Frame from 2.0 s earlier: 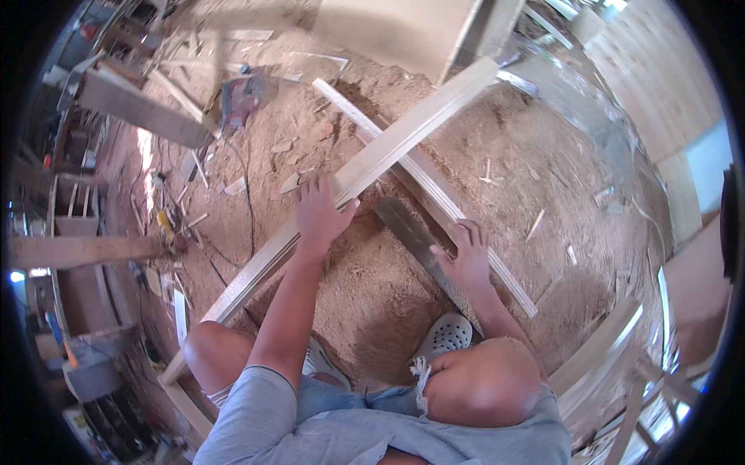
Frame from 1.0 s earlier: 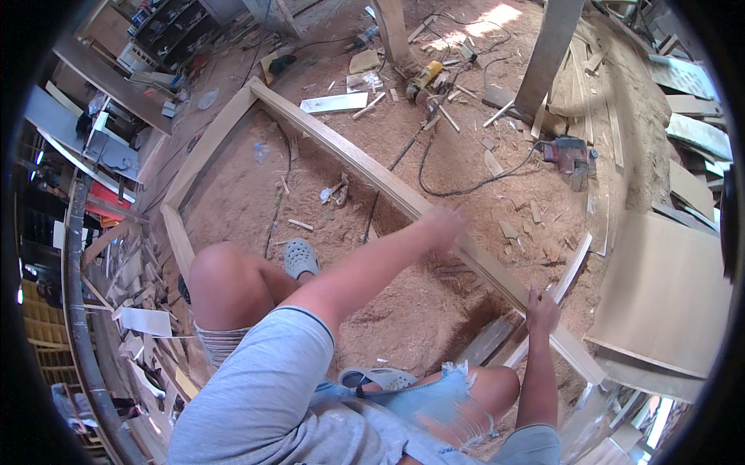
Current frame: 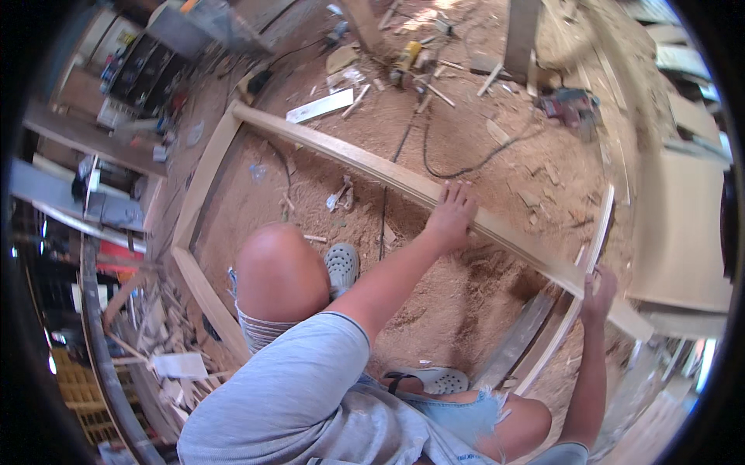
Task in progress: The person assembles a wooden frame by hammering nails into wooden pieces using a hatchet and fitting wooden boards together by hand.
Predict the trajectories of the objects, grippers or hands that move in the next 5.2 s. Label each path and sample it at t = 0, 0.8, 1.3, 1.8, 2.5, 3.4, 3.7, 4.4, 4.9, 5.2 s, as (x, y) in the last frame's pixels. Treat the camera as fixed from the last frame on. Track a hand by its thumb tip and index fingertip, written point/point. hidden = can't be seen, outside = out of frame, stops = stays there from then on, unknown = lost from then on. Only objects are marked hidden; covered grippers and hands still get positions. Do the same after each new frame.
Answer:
U-shaped wooden frame: (402, 180) (503, 223) (477, 210) (477, 210) (519, 228) (520, 237) (501, 231) (388, 182) (408, 181) (375, 162)
thin pale wooden strip: (579, 296) (571, 321) (568, 326) (575, 335) (574, 356) (591, 382) (587, 381) (576, 336) stops
left hand: (469, 233)/(473, 196) (495, 248)/(511, 212) unknown
right hand: (586, 280)/(595, 273) (527, 367)/(544, 371) (527, 366)/(541, 371) (529, 368)/(541, 372) (526, 368)/(536, 373) (534, 390)/(544, 394) (515, 426)/(523, 430) (556, 391)/(567, 392) (561, 342)/(573, 340) (566, 307)/(581, 296)

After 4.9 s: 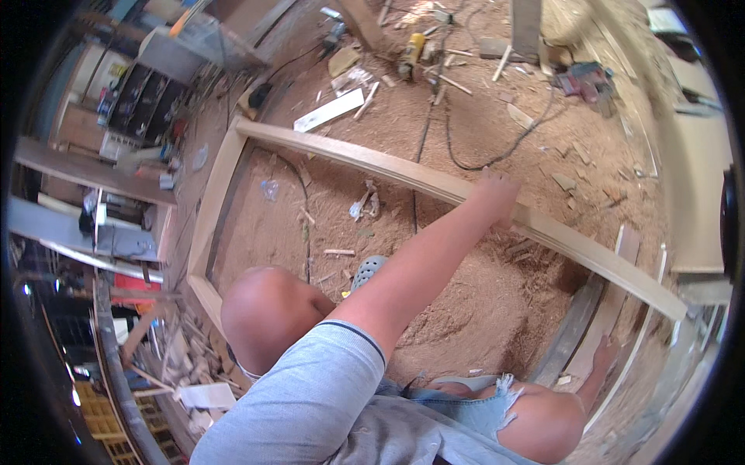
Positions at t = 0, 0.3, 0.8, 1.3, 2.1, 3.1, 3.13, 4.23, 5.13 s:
U-shaped wooden frame: (431, 183) (392, 166) (368, 162) (315, 149) (224, 199) (257, 162) (257, 161) (229, 217) (231, 248)
left hand: (510, 227)/(514, 184) (466, 194)/(469, 162) (327, 129)/(322, 123) (333, 138)/(334, 133) (340, 144)/(338, 134) (240, 159)/(231, 159) (239, 158)/(231, 158) (198, 263)/(193, 272) (196, 271)/(196, 288)
right hand: (605, 336)/(617, 333) (612, 300)/(625, 285) (470, 188)/(469, 154) (307, 131)/(310, 113) (273, 145)/(272, 130) (281, 147)/(281, 129) (281, 147)/(281, 128) (213, 151)/(214, 146) (220, 214)/(220, 212)

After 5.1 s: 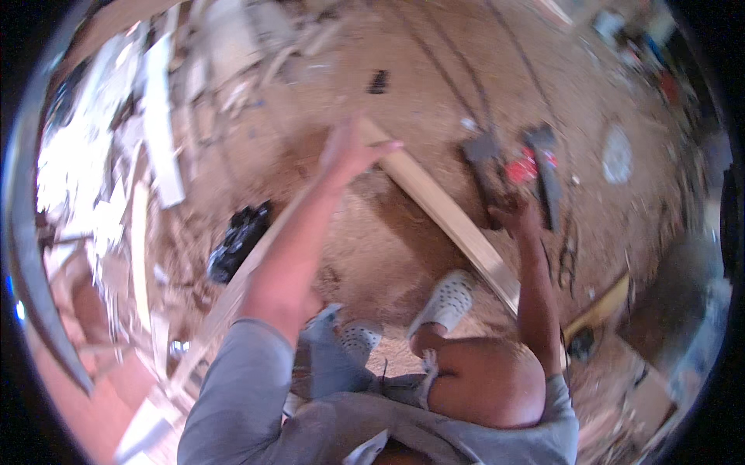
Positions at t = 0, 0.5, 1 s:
U-shaped wooden frame: (431, 200) (426, 189) (417, 179)
left hand: (396, 145)/(361, 112) (379, 151)/(363, 119) (304, 229)/(289, 215)
right hand: (499, 210)/(508, 197) (481, 194)/(488, 185) (457, 204)/(470, 189)

